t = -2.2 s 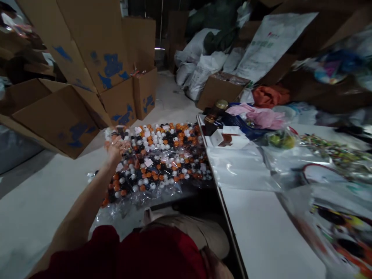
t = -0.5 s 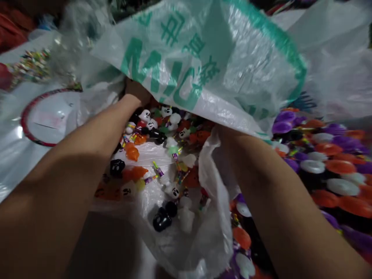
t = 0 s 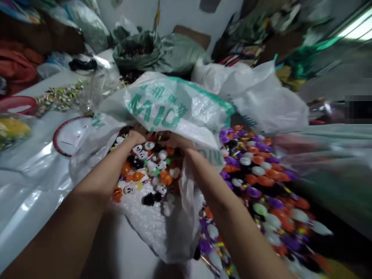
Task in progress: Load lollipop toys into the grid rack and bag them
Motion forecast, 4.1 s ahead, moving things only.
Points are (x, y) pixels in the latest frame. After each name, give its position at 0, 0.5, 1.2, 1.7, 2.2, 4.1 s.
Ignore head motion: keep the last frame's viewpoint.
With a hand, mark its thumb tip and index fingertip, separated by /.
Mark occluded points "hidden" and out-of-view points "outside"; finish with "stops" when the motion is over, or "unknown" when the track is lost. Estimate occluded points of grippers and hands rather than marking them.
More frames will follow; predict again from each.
white woven sack with green print: (157, 136) (156, 146) stops
left hand: (150, 132)/(148, 130) (145, 191)/(146, 178) (171, 236)/(168, 208) (142, 253)/(147, 235) (153, 217)/(159, 205) outside

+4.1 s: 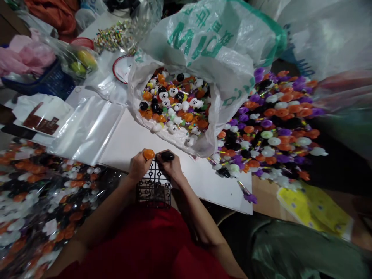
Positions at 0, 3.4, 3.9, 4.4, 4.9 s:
black plastic grid rack: (155, 183) (151, 177) (153, 176) (152, 170) (152, 170)
orange pumpkin lollipop toy: (148, 154) (152, 146) (151, 148) (150, 140) (153, 140)
black lollipop toy: (167, 157) (162, 147) (161, 148) (160, 139) (163, 141)
black lollipop toy: hidden (135, 145) (140, 148) (140, 138) (143, 138)
white ghost lollipop toy: hidden (198, 142) (172, 156) (170, 138) (199, 154)
left hand: (150, 159)/(150, 157) (142, 151)/(140, 151) (143, 152)/(140, 155) (143, 145)/(142, 145) (151, 113)/(155, 113)
right hand: (160, 159)/(160, 157) (185, 150)/(190, 151) (171, 157)/(170, 155) (176, 143)/(173, 140) (185, 156)/(187, 153)

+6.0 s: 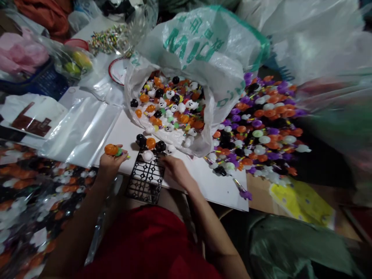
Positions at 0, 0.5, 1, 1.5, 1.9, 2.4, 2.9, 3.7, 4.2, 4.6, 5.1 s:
black plastic grid rack: (146, 176) (149, 174) (148, 171) (151, 174) (151, 169) (148, 172) (150, 172) (151, 167) (151, 171) (155, 167) (149, 172)
orange pumpkin lollipop toy: (151, 143) (146, 143) (148, 138) (153, 141) (147, 135) (145, 138) (144, 137) stops
black lollipop toy: (160, 146) (156, 144) (158, 139) (163, 142) (157, 137) (155, 139) stops
black lollipop toy: (141, 140) (136, 142) (138, 136) (142, 140) (137, 137) (135, 139) (134, 139) (133, 137) (137, 140) hidden hidden
white ghost lollipop toy: (148, 156) (143, 155) (146, 149) (151, 152) (147, 145) (145, 149) (145, 148) (149, 155) hidden hidden hidden
orange pumpkin lollipop toy: (112, 150) (135, 163) (131, 154) (132, 158) (142, 155) (134, 155) (133, 152) (135, 149) (139, 151) hidden hidden
white ghost lollipop toy: hidden (193, 141) (167, 155) (168, 155) (157, 149) (161, 146) hidden hidden hidden hidden hidden
white ghost lollipop toy: hidden hidden hidden hidden hidden hidden hidden hidden hidden (171, 117) (153, 151)
left hand: (129, 153)/(124, 147) (138, 160)/(138, 156) (141, 155)/(137, 151) (140, 155)/(136, 152) (139, 155)/(140, 150) (138, 154)/(137, 153) (139, 153)/(134, 155) (135, 154)/(122, 135) (148, 150)/(148, 143) (145, 145)/(146, 143) (144, 144)/(145, 143)
right hand: (166, 162)/(160, 161) (181, 145)/(181, 142) (158, 157)/(159, 155) (160, 156)/(160, 155) (157, 152)/(155, 149) (152, 154)/(153, 154) (149, 154)/(148, 151) (165, 159)/(164, 159) (149, 153)/(145, 148) (176, 125)/(176, 124) (148, 155)/(147, 151)

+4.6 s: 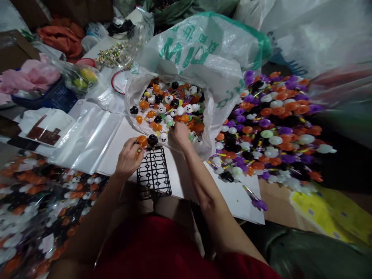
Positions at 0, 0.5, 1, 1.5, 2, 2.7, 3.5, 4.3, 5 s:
white ghost lollipop toy: (170, 121) (153, 156) (147, 148) (144, 151) (147, 150) hidden hidden hidden hidden
left hand: (143, 150)/(144, 148) (142, 148)/(143, 148) (147, 149)/(141, 145) (141, 143)/(139, 147) (153, 148)/(144, 130) (148, 151)/(152, 147) (150, 149)/(151, 148) (149, 148)/(150, 146) (148, 145)/(150, 146)
right hand: (175, 129)/(176, 128) (147, 160)/(147, 156) (144, 156)/(143, 153) (144, 156)/(144, 152) (172, 134)/(169, 133) (165, 156)/(164, 156) (184, 137)/(182, 137) (158, 159)/(159, 158) (150, 157)/(150, 156)

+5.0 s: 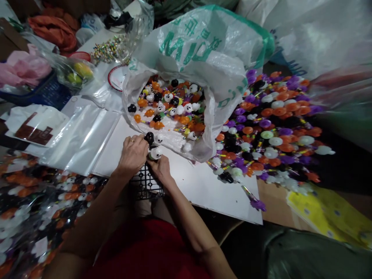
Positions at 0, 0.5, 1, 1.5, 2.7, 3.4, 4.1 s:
orange pumpkin lollipop toy: hidden hidden hidden hidden hidden (172, 153) (155, 157)
left hand: (146, 146)/(148, 146) (146, 143)/(147, 145) (146, 143)/(147, 145) (156, 138)/(156, 128) (152, 143)/(151, 143) (150, 144)/(150, 144) (148, 144)/(149, 144)
right hand: (148, 158)/(148, 156) (148, 157)/(148, 154) (150, 156)/(148, 153) (180, 130)/(176, 129) (162, 135)/(161, 135) (157, 155)/(158, 157) (155, 156)/(153, 155)

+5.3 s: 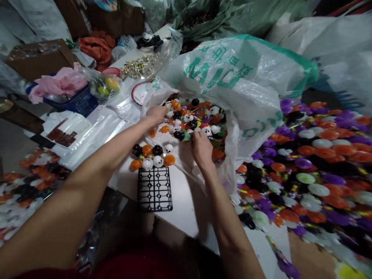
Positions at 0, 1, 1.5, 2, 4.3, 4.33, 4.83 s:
black lollipop toy: (158, 150) (158, 148) (157, 147) (157, 147) (165, 148) (165, 148) (157, 148)
orange pumpkin lollipop toy: (135, 165) (136, 163) (134, 162) hidden (142, 161) (142, 161) (137, 165)
white ghost lollipop toy: (147, 164) (148, 161) (148, 161) (146, 162) (155, 160) (155, 160) (149, 161)
orange pumpkin lollipop toy: (169, 160) (170, 156) (169, 155) (167, 157) (177, 158) (177, 158) (170, 154)
black lollipop toy with green collar: (180, 135) (167, 181) (151, 179) hidden hidden hidden hidden
right hand: (190, 140)/(188, 138) (152, 183)/(153, 182) (169, 187)/(166, 185) (144, 176)/(143, 172) (199, 149)/(196, 148) (200, 151)/(197, 149) (181, 185)/(180, 183)

